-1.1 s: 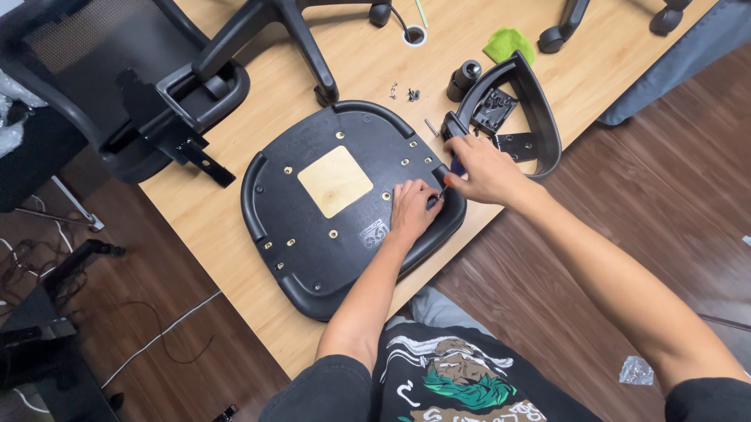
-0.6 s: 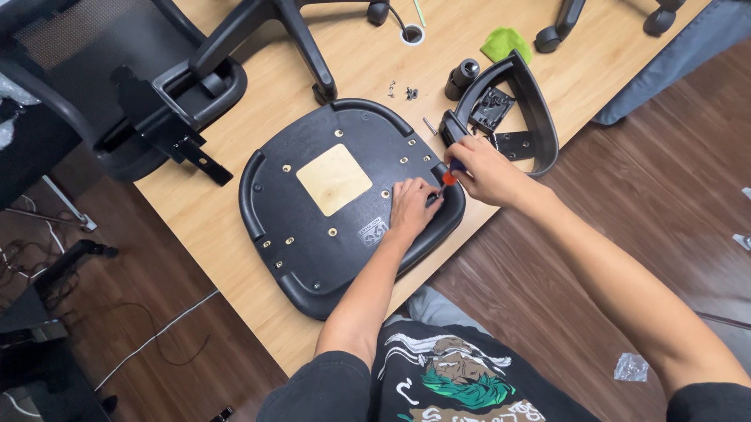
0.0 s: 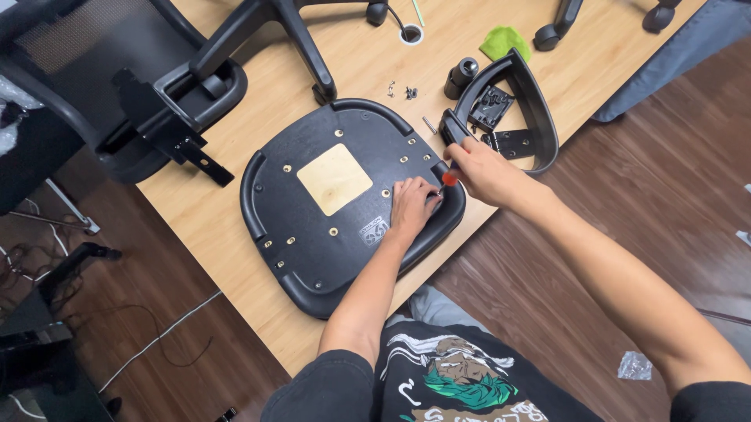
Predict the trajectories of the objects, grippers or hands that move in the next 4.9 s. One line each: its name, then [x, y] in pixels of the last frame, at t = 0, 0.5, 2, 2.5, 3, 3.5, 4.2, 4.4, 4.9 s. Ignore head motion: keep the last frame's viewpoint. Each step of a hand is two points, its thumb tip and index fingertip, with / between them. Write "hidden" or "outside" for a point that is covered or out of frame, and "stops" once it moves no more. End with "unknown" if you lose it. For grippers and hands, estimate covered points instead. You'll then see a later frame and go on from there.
black plastic seat cover: [350, 206] [350, 206] [350, 206] [350, 206] [350, 206] [350, 206] [363, 201] [369, 201] [372, 198]
orange and blue screwdriver: [451, 178] [452, 181] [452, 141] [453, 43] [437, 38] [429, 58] [439, 72] stops
small silver screw: hidden [438, 197] [416, 165] [402, 84] hidden hidden hidden hidden hidden
left hand: [440, 199]/[436, 192] [439, 198]/[439, 191] [422, 165]/[420, 160] [404, 94]/[401, 87] [390, 102]/[391, 102] [399, 90]/[401, 84] [294, 196]/[276, 188] [281, 223]/[255, 221] [268, 218]/[254, 227]
right hand: [451, 176]/[451, 160] [447, 167]/[466, 159] [470, 143]/[466, 126] [460, 63]/[470, 53] [441, 64]/[444, 53] [433, 91]/[433, 74] [404, 131]/[413, 119] [414, 130]/[423, 122] [417, 117]/[427, 109]

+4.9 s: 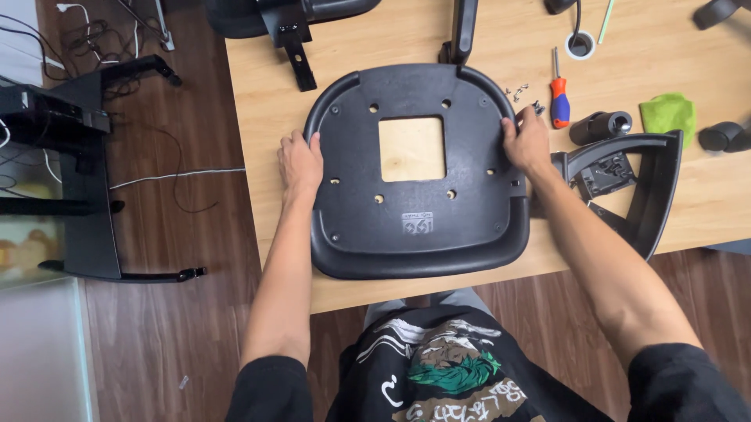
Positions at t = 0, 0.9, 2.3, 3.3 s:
black plastic seat cover: [417, 171] [516, 149] [403, 121] [413, 116]
left hand: [316, 135]/[300, 136] [411, 101]/[396, 108] [298, 95]/[283, 91] [385, 121]/[348, 76]
right hand: [505, 119]/[520, 117] [635, 98]/[652, 96] [496, 63]/[510, 60] [430, 104]/[451, 48]

